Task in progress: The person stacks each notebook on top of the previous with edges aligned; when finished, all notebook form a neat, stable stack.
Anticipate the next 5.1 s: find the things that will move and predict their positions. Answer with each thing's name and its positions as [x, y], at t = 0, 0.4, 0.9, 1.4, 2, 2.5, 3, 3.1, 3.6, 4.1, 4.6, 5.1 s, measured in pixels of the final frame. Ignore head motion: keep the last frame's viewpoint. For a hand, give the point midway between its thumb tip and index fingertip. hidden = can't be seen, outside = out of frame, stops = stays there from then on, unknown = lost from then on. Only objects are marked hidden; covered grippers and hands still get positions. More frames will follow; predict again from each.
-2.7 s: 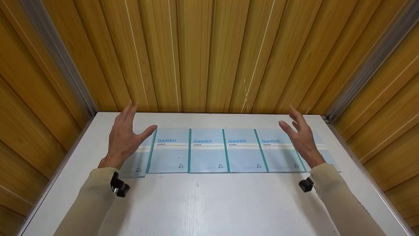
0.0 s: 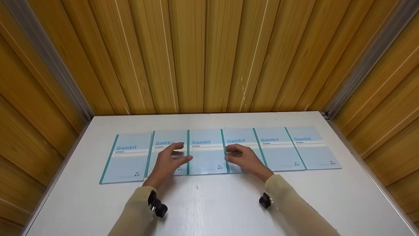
light blue Gambit notebook: [206, 151] [206, 151] [206, 151] [206, 151] [206, 151] [207, 151] [206, 150] [206, 150] [205, 150] [206, 148] [207, 143] [209, 142]
left hand: [192, 152] [195, 157] [195, 161] [192, 164] [192, 163] [194, 170] [195, 172] [195, 171] [194, 166] [193, 165] [192, 160] [193, 158]
right hand: [229, 156] [228, 159] [228, 160] [229, 162] [226, 168] [223, 170] [224, 167] [224, 166] [226, 165] [229, 161] [229, 155] [230, 155]

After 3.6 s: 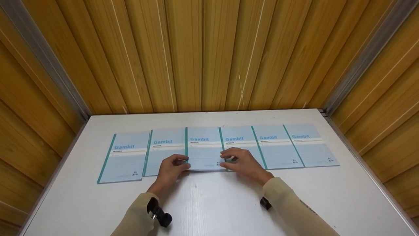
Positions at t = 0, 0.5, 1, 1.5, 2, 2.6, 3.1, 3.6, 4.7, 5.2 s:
light blue Gambit notebook: [204, 148] [204, 146] [205, 142] [207, 140] [212, 140] [224, 141] [231, 143] [236, 144] [241, 146] [241, 147]
left hand: [193, 165] [191, 163] [191, 159] [191, 157] [198, 157] [212, 159] [220, 161] [227, 162] [232, 166] [233, 166]
right hand: [224, 163] [227, 159] [227, 154] [228, 153] [234, 151] [247, 151] [254, 153] [260, 154] [264, 158] [264, 158]

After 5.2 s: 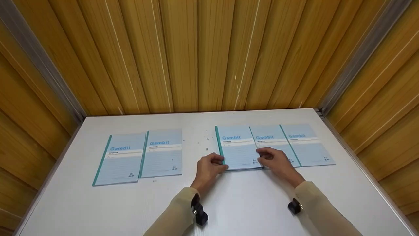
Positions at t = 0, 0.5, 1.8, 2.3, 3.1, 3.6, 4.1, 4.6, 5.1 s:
left hand: [229, 166] [228, 166] [227, 166] [227, 166] [225, 164] [226, 163] [223, 164] [220, 164] [225, 158]
right hand: [261, 158] [261, 160] [260, 163] [260, 163] [261, 164] [262, 164] [258, 164] [256, 165] [270, 156]

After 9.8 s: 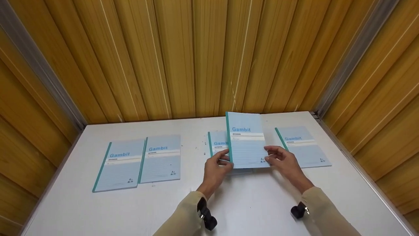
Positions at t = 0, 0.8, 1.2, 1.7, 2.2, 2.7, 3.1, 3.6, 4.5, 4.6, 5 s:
light blue Gambit notebook: [247, 140] [232, 146] [231, 149] stops
left hand: [234, 160] [220, 165] [218, 166] [217, 166] [218, 170] stops
right hand: [269, 156] [254, 157] [252, 160] [251, 161] [251, 165] [251, 168] stops

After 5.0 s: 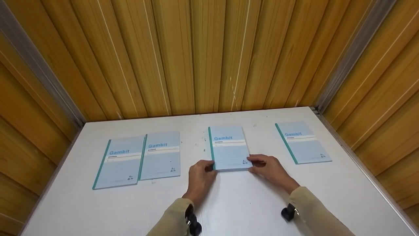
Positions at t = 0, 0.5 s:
right hand: [252, 167] [253, 152]

